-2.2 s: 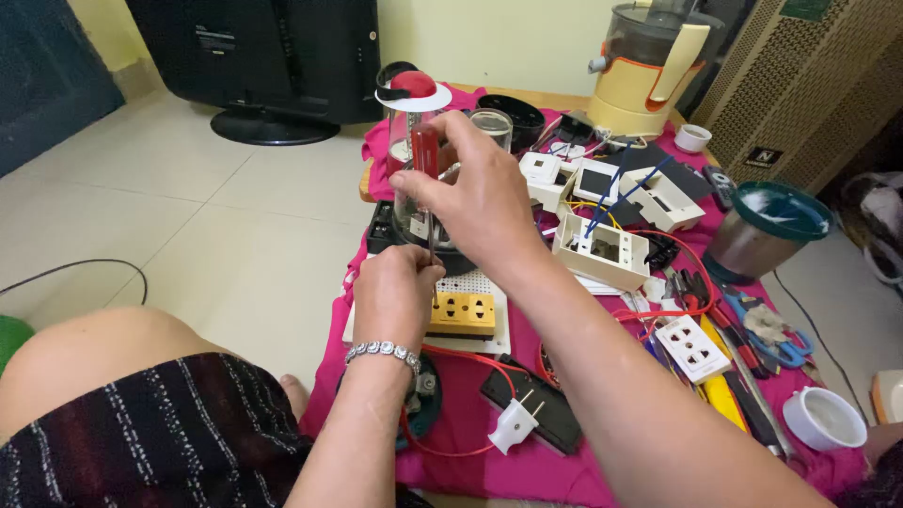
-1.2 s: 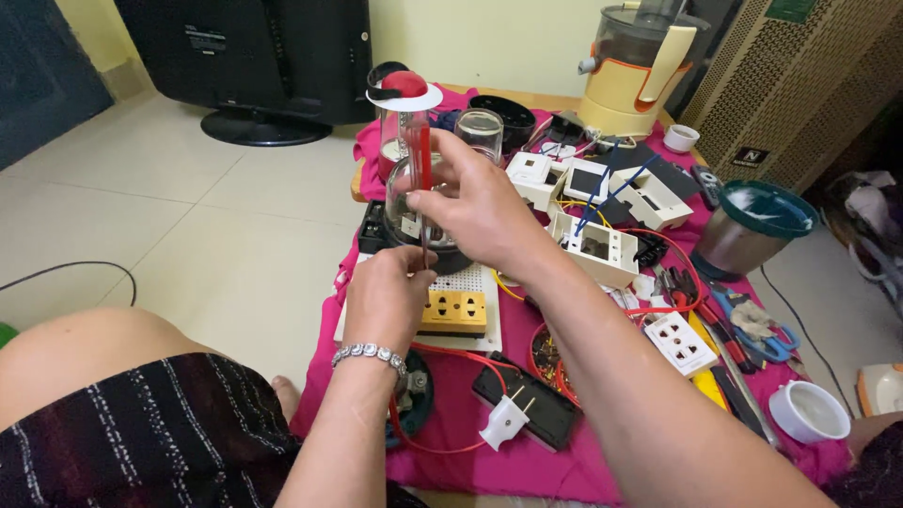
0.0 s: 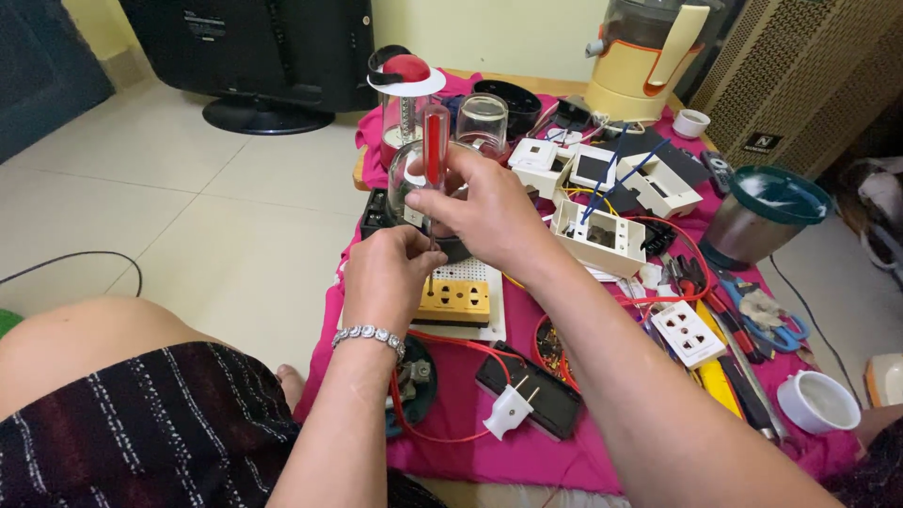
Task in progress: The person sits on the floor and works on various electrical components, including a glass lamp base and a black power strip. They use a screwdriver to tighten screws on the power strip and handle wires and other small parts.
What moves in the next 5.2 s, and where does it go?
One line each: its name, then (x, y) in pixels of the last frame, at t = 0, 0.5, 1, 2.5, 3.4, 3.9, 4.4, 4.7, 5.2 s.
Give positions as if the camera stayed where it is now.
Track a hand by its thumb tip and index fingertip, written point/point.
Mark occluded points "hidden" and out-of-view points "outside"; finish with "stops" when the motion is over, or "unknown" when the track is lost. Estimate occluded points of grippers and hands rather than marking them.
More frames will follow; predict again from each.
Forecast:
red-handled screwdriver: (433, 195) (430, 193) (406, 177) (466, 184) (468, 194) (571, 265) (481, 172) (480, 172) (492, 217)
yellow power strip cover: (447, 301) (447, 301) (447, 301) (630, 373) (633, 371) (637, 345) (607, 355) (608, 369) (609, 361)
left hand: (435, 265)/(432, 257) (439, 259)/(431, 258) (421, 239)/(416, 232) (434, 248)/(443, 246) (437, 250)/(447, 252) (531, 314)/(524, 307) (457, 223)/(465, 222) (470, 229)/(471, 212) (493, 269)/(499, 260)
right hand: (416, 202)/(412, 170) (413, 216)/(412, 185) (439, 233)/(436, 197) (652, 341)/(611, 376) (654, 339)/(612, 370) (663, 318)/(610, 328) (606, 382)/(607, 327) (604, 354)/(606, 313) (524, 269)/(516, 248)

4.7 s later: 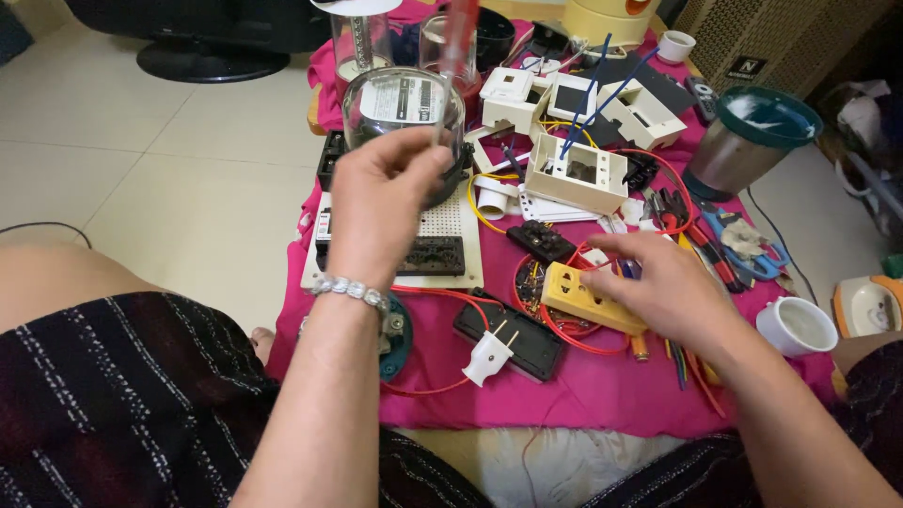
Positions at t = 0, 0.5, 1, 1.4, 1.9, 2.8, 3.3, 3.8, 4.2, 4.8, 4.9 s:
red-handled screwdriver: (450, 87) (468, 144) (458, 150) (455, 153) (474, 154) (448, 135) (439, 139) (441, 152) stops
left hand: (442, 155)/(443, 136) (471, 202)/(477, 191) (466, 205)/(471, 197) (464, 206)/(469, 200) (470, 219)/(471, 203) (447, 215)/(447, 218) (438, 221)/(436, 225) (455, 223)/(452, 227) (461, 232)/(458, 238) (450, 231)/(451, 238) (452, 230)/(450, 236)
right hand: (590, 286)/(593, 245) (505, 200)/(496, 178) (522, 222)/(511, 205) (523, 231)/(515, 213) (532, 30)/(467, 50) (406, 38)/(411, 58) (366, 20)/(378, 60) (375, 32)/(370, 64) (380, 11)/(379, 116) (382, 3)/(379, 107) outside/(376, 77)

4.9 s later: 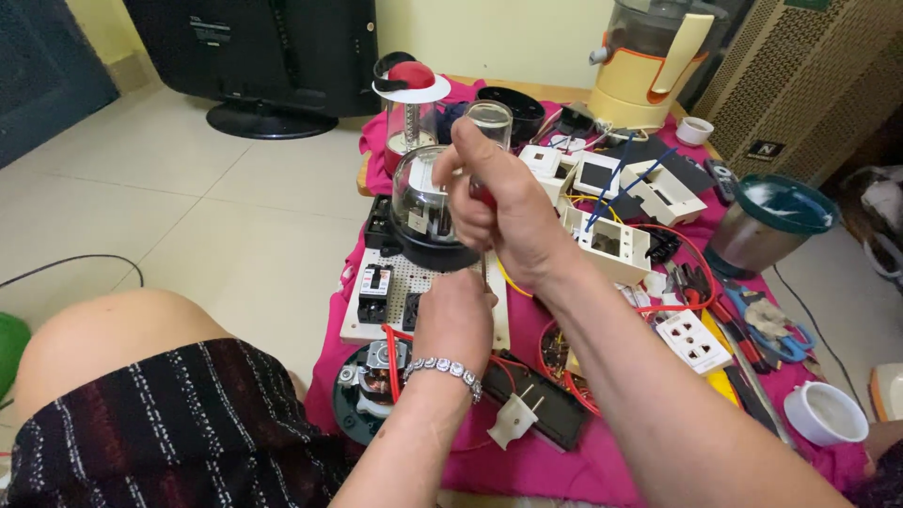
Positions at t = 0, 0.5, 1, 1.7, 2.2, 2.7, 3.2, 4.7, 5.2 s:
right hand: (469, 122)/(440, 179) (449, 141)/(459, 216) (428, 171)/(444, 196) (423, 155)/(435, 209) (472, 126)/(448, 182) (450, 167)/(450, 175) (471, 130)/(470, 160) (455, 166)/(457, 168) (472, 154)/(481, 136)

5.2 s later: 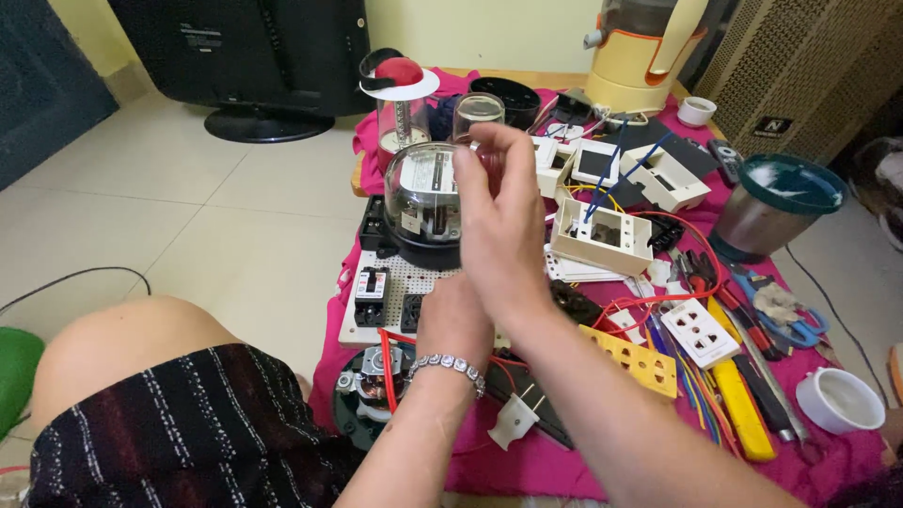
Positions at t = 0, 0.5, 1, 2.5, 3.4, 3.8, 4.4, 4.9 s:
red-handled screwdriver: (484, 212) (483, 225) (479, 231) (477, 211) (486, 221) (481, 208) (482, 215) (496, 208)
left hand: (480, 298)/(478, 303) (490, 306)/(486, 312) (488, 314)/(488, 312) (481, 300)/(480, 303) (489, 293)/(482, 299) (479, 283)/(480, 287) (493, 247)/(493, 249) (503, 261)/(491, 260)
right hand: (462, 151)/(471, 132) (448, 129)/(455, 200) (424, 138)/(439, 203) (444, 158)/(451, 146) (476, 106)/(462, 176) (447, 139)/(447, 143) (463, 94)/(453, 179) (499, 75)/(499, 178)

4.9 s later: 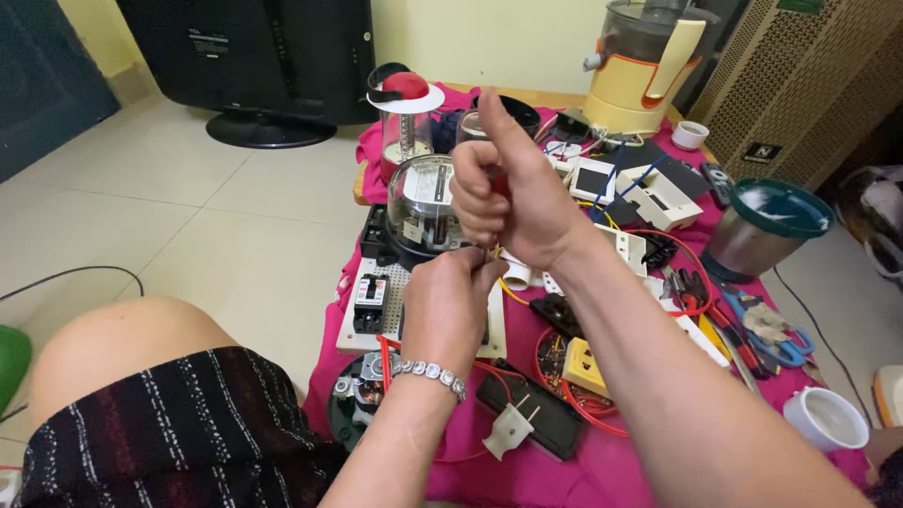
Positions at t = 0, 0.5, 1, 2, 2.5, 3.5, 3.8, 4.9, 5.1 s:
red-handled screwdriver: (494, 219) (496, 215) (491, 214) (493, 237) (482, 236) (524, 220) (545, 220) (489, 217) (457, 217)
left hand: (500, 270)/(487, 269) (499, 274)/(496, 262) (479, 273)/(487, 270) (491, 290)/(492, 280) (493, 290)/(481, 289) (480, 332)/(488, 306) (486, 337)/(491, 326) (387, 292)/(400, 282) (378, 298)/(391, 290)
right hand: (499, 91)/(498, 190) (491, 105)/(463, 172) (466, 125)/(466, 149) (500, 120)/(455, 151) (465, 202)/(441, 151) (515, 207)/(518, 150) (540, 196)/(545, 141) (486, 180)/(508, 151) (441, 192)/(465, 163)

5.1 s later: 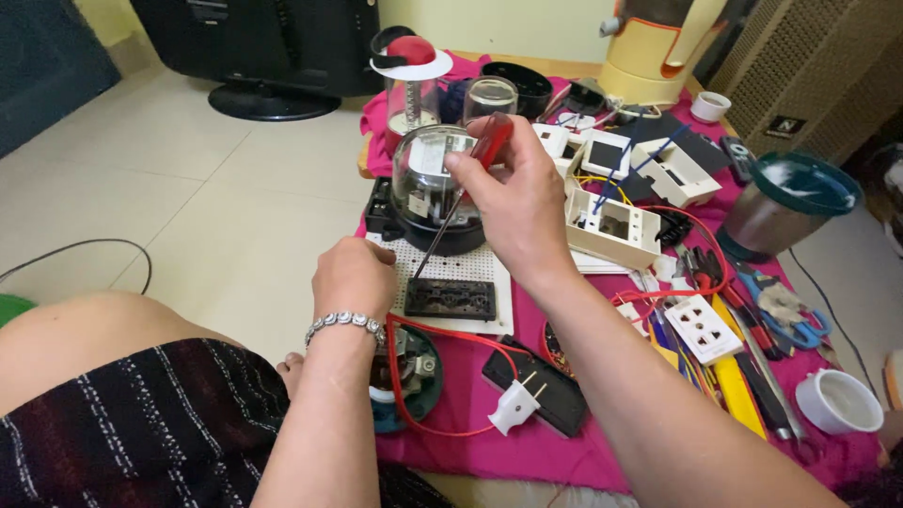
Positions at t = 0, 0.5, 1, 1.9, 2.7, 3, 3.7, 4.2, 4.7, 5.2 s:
red-handled screwdriver: (464, 188) (446, 184) (397, 186) (361, 179) (369, 176) (360, 178) (379, 190) (368, 199) (374, 185) (378, 189)
left hand: (381, 271)/(394, 263) (378, 268)/(392, 257) (404, 227)/(407, 222) (370, 220)/(384, 229) (392, 235)/(400, 234) (375, 239)/(386, 241) (396, 247)/(405, 245) (397, 253)/(399, 252) (393, 246)/(394, 244) (397, 244)/(402, 248)
right hand: (448, 160)/(474, 128) (427, 157)/(449, 123) (366, 177)/(377, 154) (301, 72)/(315, 134) (329, 15)/(352, 130) (299, 92)/(309, 119) (327, 40)/(357, 142) (275, 122)/(339, 157) (299, 67)/(314, 131) (331, 59)/(342, 138)

